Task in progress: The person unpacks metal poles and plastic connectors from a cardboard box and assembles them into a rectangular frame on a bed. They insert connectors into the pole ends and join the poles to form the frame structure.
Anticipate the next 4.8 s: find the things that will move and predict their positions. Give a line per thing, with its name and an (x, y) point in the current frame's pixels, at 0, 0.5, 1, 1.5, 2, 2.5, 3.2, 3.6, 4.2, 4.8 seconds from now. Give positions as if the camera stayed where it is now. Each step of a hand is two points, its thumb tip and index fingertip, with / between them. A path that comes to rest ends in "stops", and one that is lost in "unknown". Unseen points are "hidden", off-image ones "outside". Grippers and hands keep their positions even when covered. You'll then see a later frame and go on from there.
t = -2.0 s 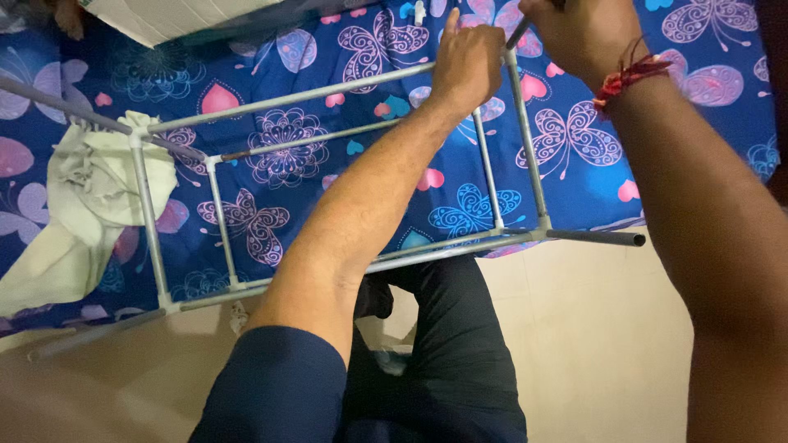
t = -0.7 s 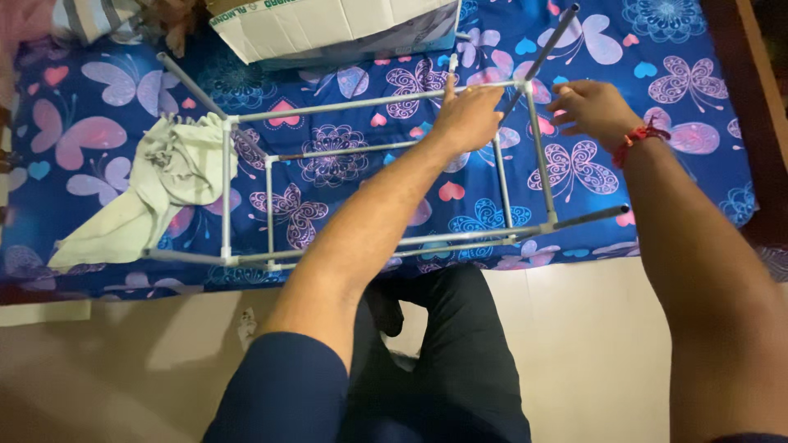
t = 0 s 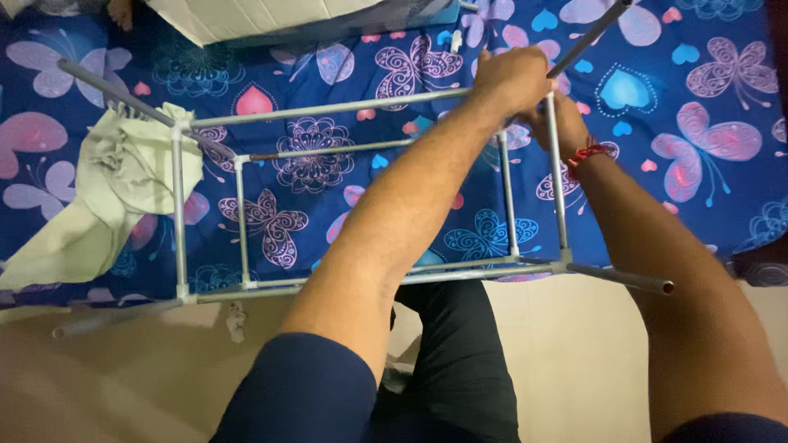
cardboard box: (302, 17) (302, 17) (302, 17) (302, 17) (302, 17) (302, 17) (302, 17) outside outside outside
metal pole frame: (369, 194) (375, 199) (373, 190) (338, 195) stops
left hand: (554, 86)/(544, 76) (553, 87)/(547, 63) (561, 88)/(546, 80) (449, 238)/(442, 192) (259, 379)/(254, 345) (199, 354)/(195, 323) (311, 201)/(305, 166) (314, 49)/outside (272, 59)/(277, 52) (269, 70)/(280, 66)
right hand: (520, 109)/(525, 101) (521, 113)/(525, 107) (522, 112)/(524, 94) (678, 75)/(675, 61) (522, 54)/(514, 40) (326, 112)/(328, 90) outside outside (357, 15)/(359, 2) outside

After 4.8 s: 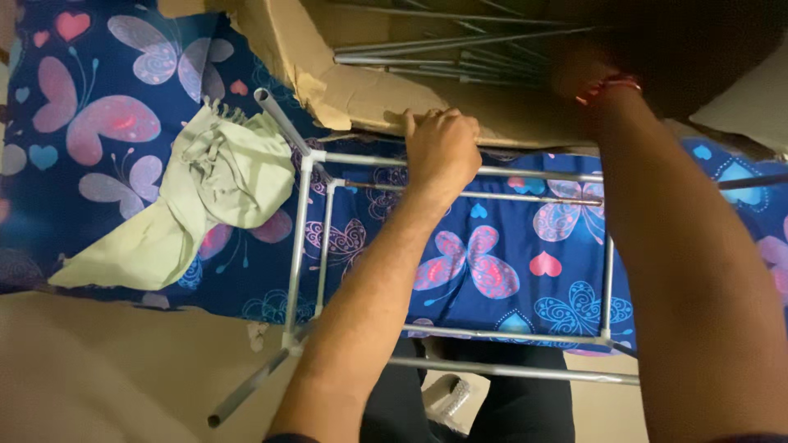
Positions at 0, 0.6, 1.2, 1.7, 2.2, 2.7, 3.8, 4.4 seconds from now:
cardboard box: (492, 64) (465, 74) (474, 79) (484, 71) (513, 41) (521, 15) outside outside
white plastic connector: hidden hidden hidden (576, 23) (572, 177) (546, 232) (567, 301) (735, 340)
left hand: (465, 139)/(474, 136) (465, 146)/(469, 151) (461, 149)/(467, 152) (459, 151)/(461, 142) (470, 146)/(472, 119) (463, 144)/(464, 135) outside outside
right hand: (556, 68)/(561, 67) (543, 84)/(551, 83) (560, 57)/(572, 55) (550, 27)/(572, 26) (545, 175)/(560, 160) (526, 234)/(524, 222) (546, 304)/(546, 289) (710, 341)/(713, 328)

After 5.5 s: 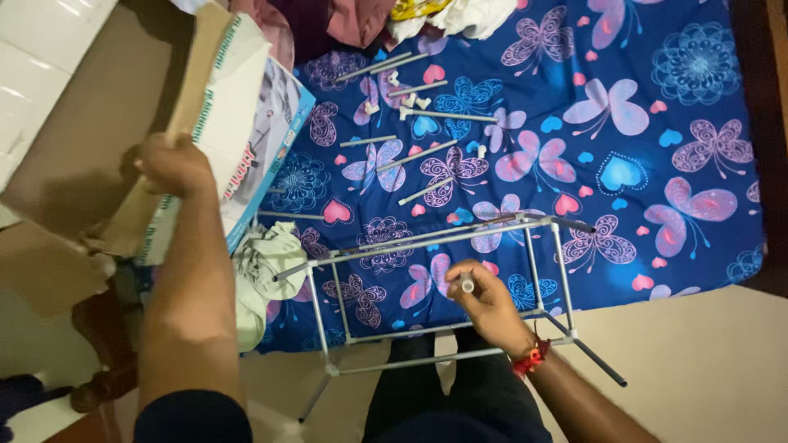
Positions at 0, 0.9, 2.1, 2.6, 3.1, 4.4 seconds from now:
cardboard box: (154, 135) (179, 188) (192, 225) stops
white plastic connectors: (416, 101) (416, 101) (401, 100) (397, 98) hidden hidden
left hand: (185, 138)/(170, 139) (293, 146)/(295, 137) (372, 95)/(369, 80) (374, 93)/(371, 92) (370, 92)/(367, 93) (371, 126)/(375, 115)
right hand: (453, 289)/(449, 281) (418, 120)/(413, 116) (388, 94)/(400, 78) (391, 93)/(394, 87) (403, 94)/(405, 95) (378, 91)/(382, 93)

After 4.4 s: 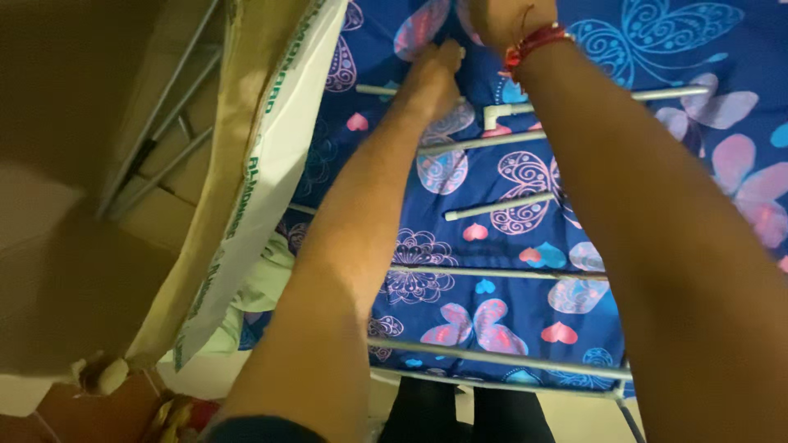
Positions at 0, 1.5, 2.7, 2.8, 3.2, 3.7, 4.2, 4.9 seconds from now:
pale green cloth: (256, 285) (256, 285) (256, 285) (256, 285) (256, 285) (256, 285) (256, 285) (196, 400)
white plastic connector: hidden hidden hidden hidden hidden outside outside (365, 431)
white plastic connectors: hidden (403, 300) (480, 305) (478, 307) (456, 336) (424, 380) stops
white plastic connectors: hidden (564, 257) (500, 291) (499, 291) (478, 332) (441, 401) stops
left hand: (445, 77)/(455, 59) (435, 292)/(430, 278) (476, 308)/(483, 297) (476, 308)/(482, 292) (469, 381)/(468, 354) outside (272, 299)/(256, 280) (159, 410)/(146, 389)
right hand: (471, 15)/(476, 17) (516, 304)/(527, 288) (501, 308)/(492, 286) (502, 308)/(494, 284) (486, 308)/(494, 295) outside (394, 436)/(393, 431) (356, 424)/(354, 418)

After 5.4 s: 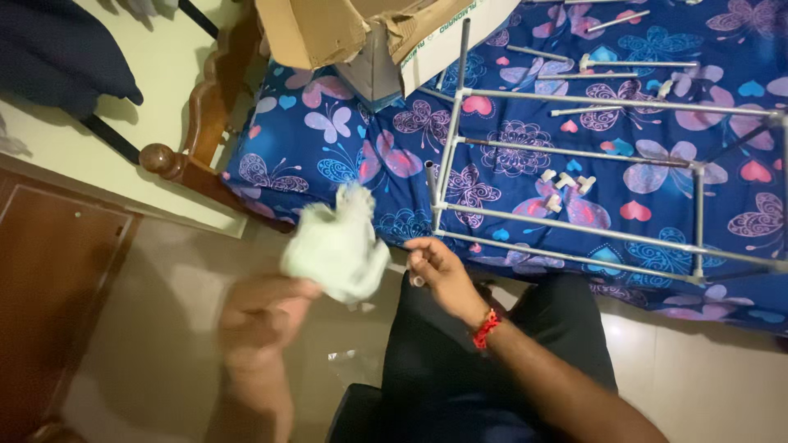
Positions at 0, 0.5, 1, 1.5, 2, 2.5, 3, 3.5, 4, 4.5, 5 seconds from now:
pale green cloth: (339, 250) (443, 304) (468, 259) (478, 275) (489, 287) (492, 289) (489, 289) (487, 298) (491, 300) (483, 299) (412, 268)
white plastic connector: (416, 278) hidden hidden hidden (476, 296) (502, 287) (475, 283) (465, 279) (484, 296) (476, 293) (368, 253)
left hand: (292, 314)/(318, 279) (440, 303)/(438, 258) (461, 278)/(452, 248) (461, 279)/(469, 266) (460, 278)/(474, 268) (492, 301)/(485, 261) (481, 289)/(481, 273) (472, 283)/(471, 270) (490, 299)/(483, 283) (486, 296)/(480, 282) (378, 250)/(374, 241)
right hand: (413, 260)/(406, 250) (459, 283)/(444, 281) (473, 297)/(473, 261) (470, 304)/(476, 268) (477, 317)/(479, 281) (522, 295)/(494, 273) (497, 302)/(497, 262) (504, 285)/(503, 268) (502, 279)/(501, 269) (496, 274)/(496, 266) (476, 278)/(472, 267)

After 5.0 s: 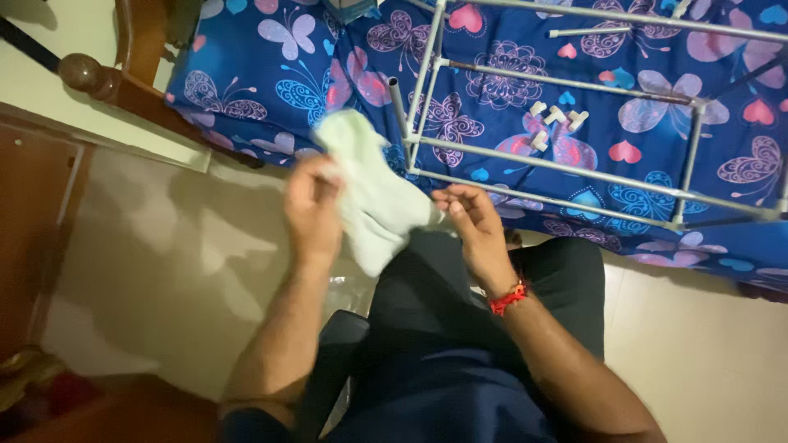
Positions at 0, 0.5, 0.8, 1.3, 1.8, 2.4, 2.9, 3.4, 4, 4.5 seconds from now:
pale green cloth: (373, 194) (278, 73) (310, 75) (349, 96) stops
metal pole frame: (591, 105) (591, 105) (591, 105) (591, 105) (591, 105) (591, 105) (591, 105) (591, 105) (628, 83) (623, 85)
white plastic connector: (330, 178) (310, 70) (301, 17) (325, 93) (420, 157) (484, 147) (488, 45) (468, 41) (463, 52) (461, 59)
left hand: (342, 174)/(336, 164) outside (310, 12)/(302, 7) (333, 99)/(328, 85) (418, 162)/(412, 152) (467, 152)/(471, 141) (464, 81)/(450, 42) (468, 69)/(464, 50) (464, 79)/(461, 71) (465, 79)/(463, 68)
right hand: (453, 206)/(449, 194) (450, 229)/(445, 222) (453, 230)/(448, 225) (461, 230)/(455, 225) (437, 198)/(443, 162) (480, 163)/(484, 137) (481, 64)/(484, 39) (463, 56)/(465, 33) (464, 63)/(458, 40) (465, 73)/(459, 55)

